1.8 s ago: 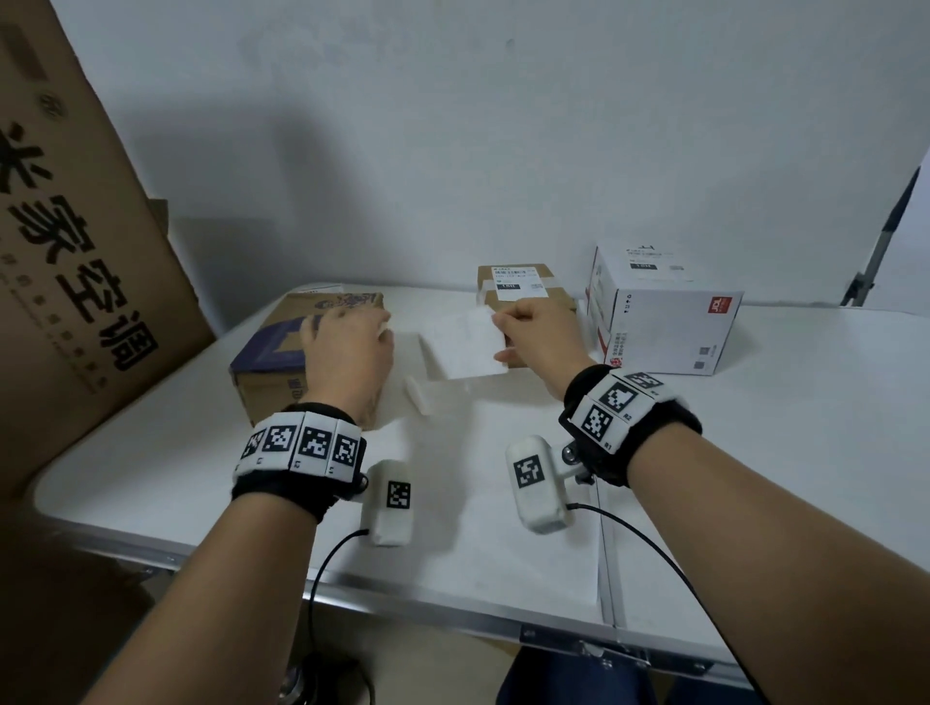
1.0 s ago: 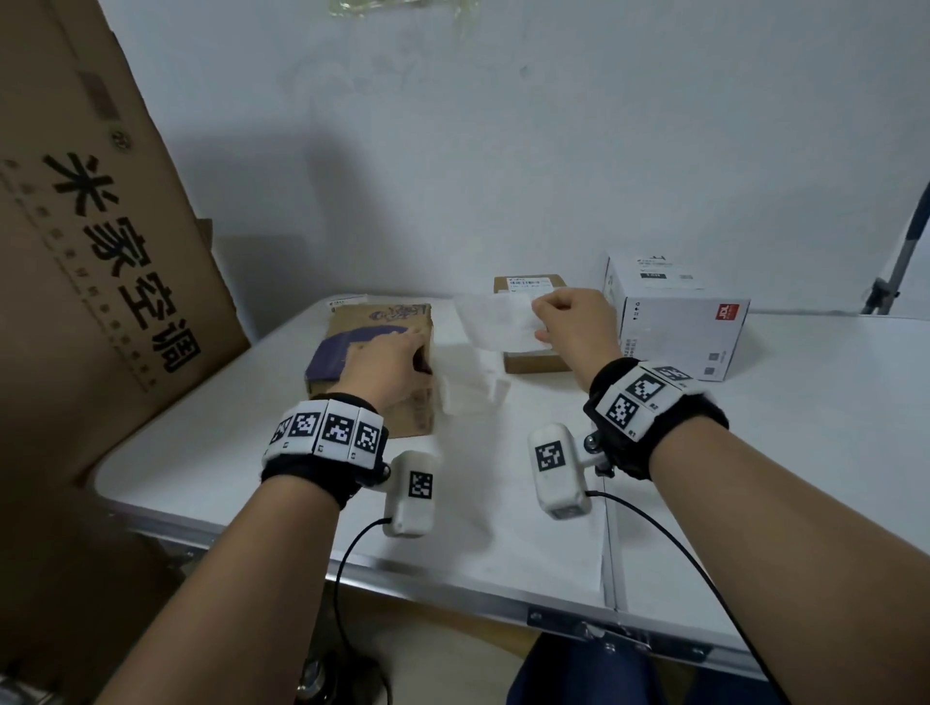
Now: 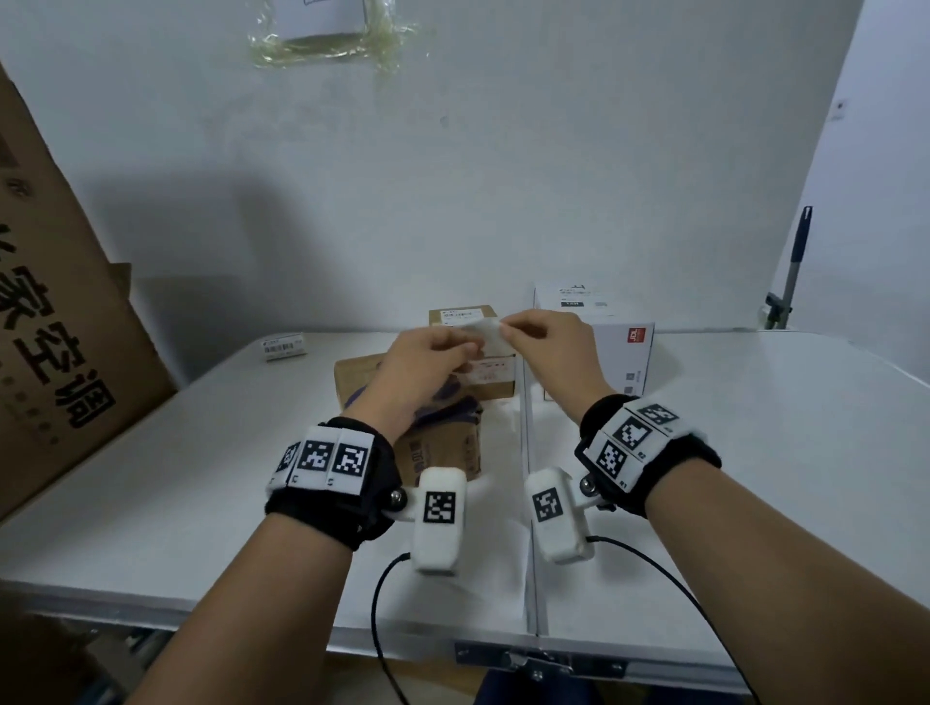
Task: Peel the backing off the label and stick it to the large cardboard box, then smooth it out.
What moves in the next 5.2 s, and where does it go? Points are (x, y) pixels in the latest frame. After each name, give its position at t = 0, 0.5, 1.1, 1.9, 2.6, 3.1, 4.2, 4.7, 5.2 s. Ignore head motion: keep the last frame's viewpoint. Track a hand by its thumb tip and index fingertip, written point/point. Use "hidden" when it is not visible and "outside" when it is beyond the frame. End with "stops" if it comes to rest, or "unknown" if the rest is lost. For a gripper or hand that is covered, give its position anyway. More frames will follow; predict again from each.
white printed shipping label: (487, 337) (497, 340) (506, 359) (511, 356) (515, 363) (517, 350) (469, 336) (435, 340) (411, 340)
white label backing paper: hidden hidden hidden hidden (495, 359) (503, 345) (408, 339) (371, 336) (335, 340)
left hand: (473, 347)/(481, 345) (493, 337)/(498, 340) (491, 332)/(495, 338) (491, 354)/(500, 356) (517, 376)/(509, 369) (517, 358)/(514, 353) (398, 343)/(393, 334) (359, 334)/(354, 331) (317, 345)/(313, 340)
right hand: (504, 324)/(500, 321) (504, 332)/(494, 327) (500, 326)/(494, 328) (527, 325)/(519, 336) (543, 342)/(531, 349) (525, 332)/(522, 347) (500, 327)/(497, 328) (456, 333)/(449, 345) (439, 333)/(433, 338)

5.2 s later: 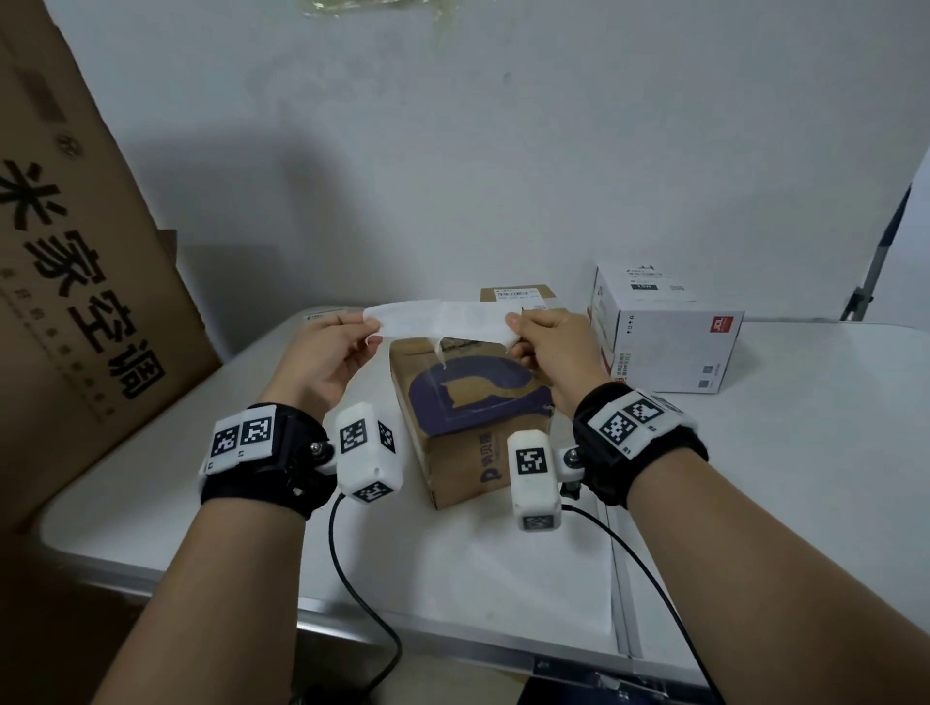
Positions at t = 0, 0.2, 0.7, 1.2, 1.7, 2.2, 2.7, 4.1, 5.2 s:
white printed shipping label: (478, 321) (479, 318) (509, 315) (514, 297) (500, 314) (500, 336) (466, 343) (462, 367) (464, 366)
white label backing paper: (403, 320) (394, 319) (352, 368) (372, 393) hidden hidden hidden hidden hidden
left hand: (377, 324)/(373, 318) (357, 330)/(354, 324) (334, 392)/(333, 380) (367, 305)/(376, 286) (483, 269)/(469, 301) (483, 342)/(504, 349) (451, 325)/(451, 326) (454, 332)/(453, 332) (456, 334)/(452, 333)
right hand: (510, 315)/(503, 320) (517, 316)/(511, 316) (553, 314)/(548, 317) (556, 279)/(549, 278) (504, 280)/(495, 286) (498, 315)/(502, 312) (484, 363)/(506, 347) (493, 400)/(478, 401) (497, 402)/(477, 400)

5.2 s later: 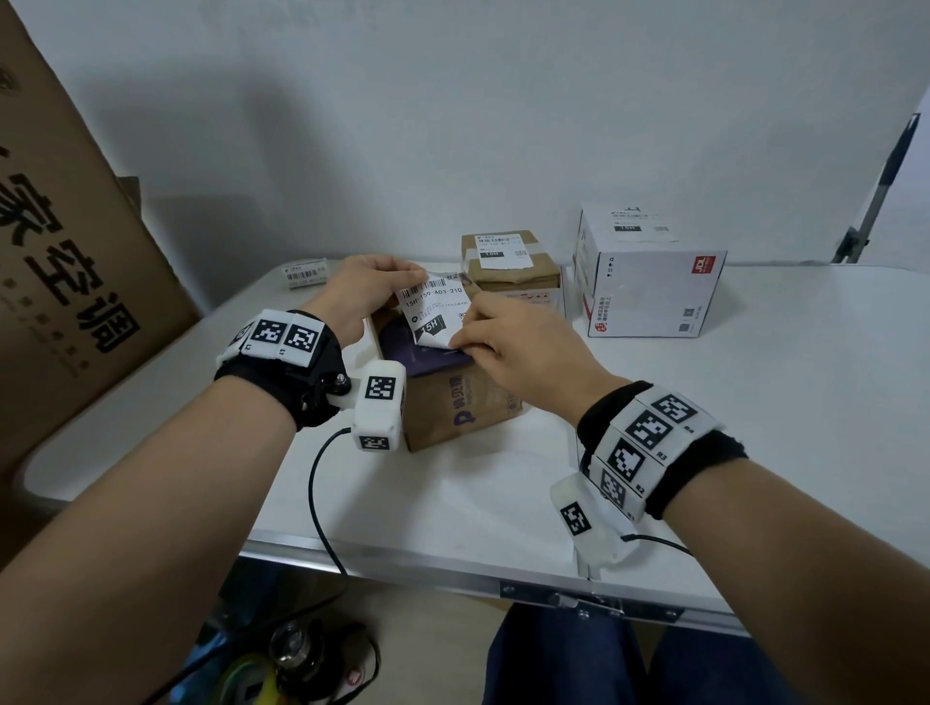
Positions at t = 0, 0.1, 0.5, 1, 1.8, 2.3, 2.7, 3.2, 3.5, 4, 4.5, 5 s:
large cardboard box with purple print: (450, 378) (450, 378) (450, 378) (450, 378) (450, 378) (450, 378) (450, 378) (450, 378) (450, 378) (429, 374) (415, 374) (410, 368)
white printed shipping label: (434, 310) (433, 309) (435, 311) (442, 311) (443, 313) (447, 319) (444, 320) (445, 326) (455, 328) (427, 331) (420, 340) (405, 346)
left hand: (428, 278)/(424, 277) (427, 277)/(424, 277) (427, 279)/(425, 280) (430, 293)/(437, 276) (423, 311)/(437, 280) (424, 302)/(424, 266) (420, 308)/(417, 278) (406, 301)/(414, 293) (455, 321)/(438, 311) (429, 376)/(446, 347) (415, 381)/(431, 347) (405, 381)/(419, 350)
right hand: (465, 343)/(447, 343) (464, 343)/(447, 344) (477, 345)/(452, 350) (472, 329)/(449, 338) (471, 332)/(456, 333) (482, 328)/(454, 336) (473, 320)/(450, 331) (460, 314)/(434, 311) (462, 312)/(433, 309) (450, 312)/(418, 319) (427, 311)/(389, 306) (382, 318)/(375, 302)

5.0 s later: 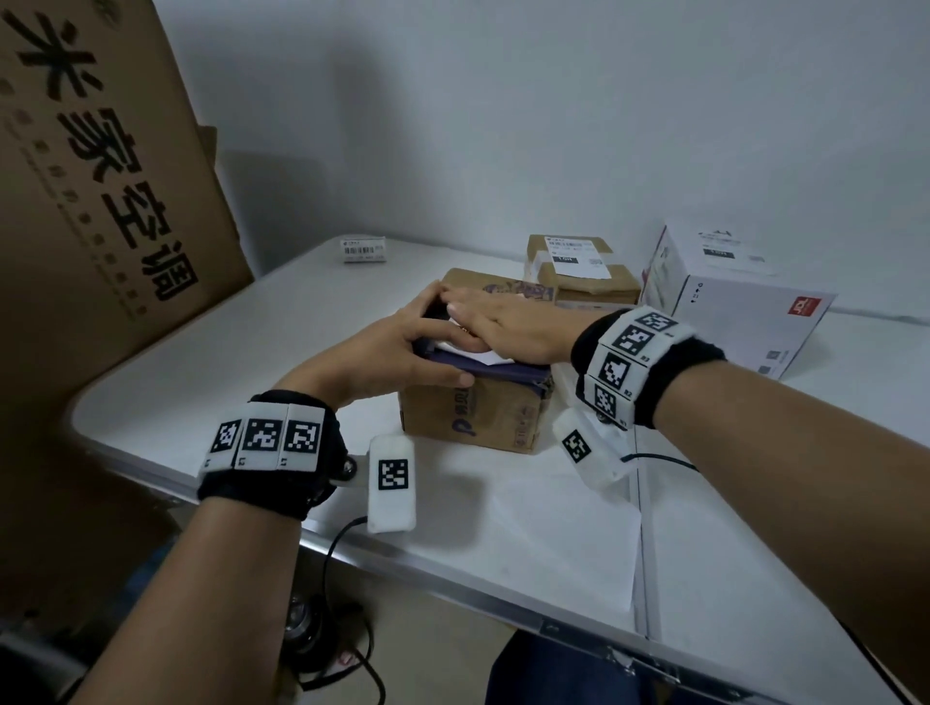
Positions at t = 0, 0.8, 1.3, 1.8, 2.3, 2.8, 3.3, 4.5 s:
large cardboard box with purple print: (480, 371) (480, 370) (483, 364) (492, 364) (499, 362) (525, 358) (512, 363) (518, 366)
white printed shipping label: (472, 345) (481, 331) (484, 329) (487, 323) (489, 322) (512, 320) (498, 326) (507, 329)
left hand: (469, 383)/(492, 353) (467, 381)/(489, 345) (464, 376)/(489, 340) (436, 361)/(484, 331) (428, 348)/(484, 327) (464, 316)/(495, 326) (493, 342)/(483, 317) (491, 348)/(481, 308)
right hand: (452, 311)/(442, 292) (481, 297)/(483, 276) (493, 296)/(494, 276) (498, 302)/(533, 277) (515, 293)/(540, 278) (542, 290)/(583, 286) (498, 283)/(495, 268) (532, 296)/(535, 273)

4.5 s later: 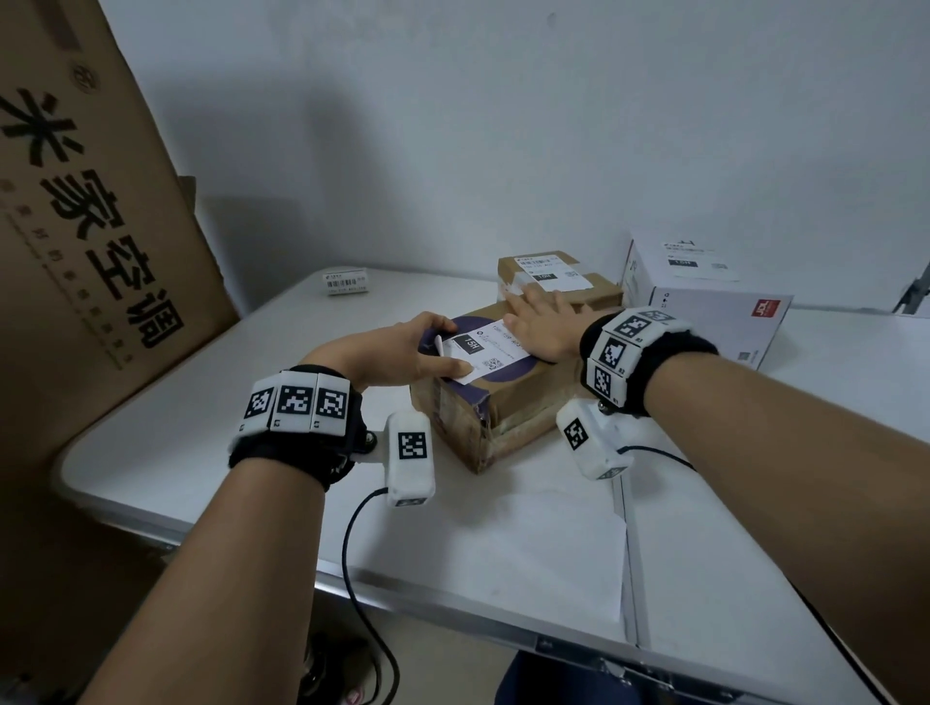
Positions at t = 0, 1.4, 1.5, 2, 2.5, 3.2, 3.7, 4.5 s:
white printed shipping label: (485, 350) (499, 350) (497, 351) (490, 352) (495, 350) (506, 342) (490, 341) (518, 335)
left hand: (469, 371)/(458, 333) (476, 411)/(467, 332) (472, 417)/(474, 324) (479, 411)/(474, 326) (478, 409)/(472, 329) (503, 402)/(472, 324) (485, 406)/(464, 318) (470, 404)/(464, 319)
right hand: (506, 317)/(509, 295) (500, 309)/(492, 293) (495, 318)/(488, 300) (491, 343)/(488, 313) (495, 368)/(492, 332) (529, 331)/(519, 316) (492, 333)/(490, 313) (450, 360)/(472, 327)

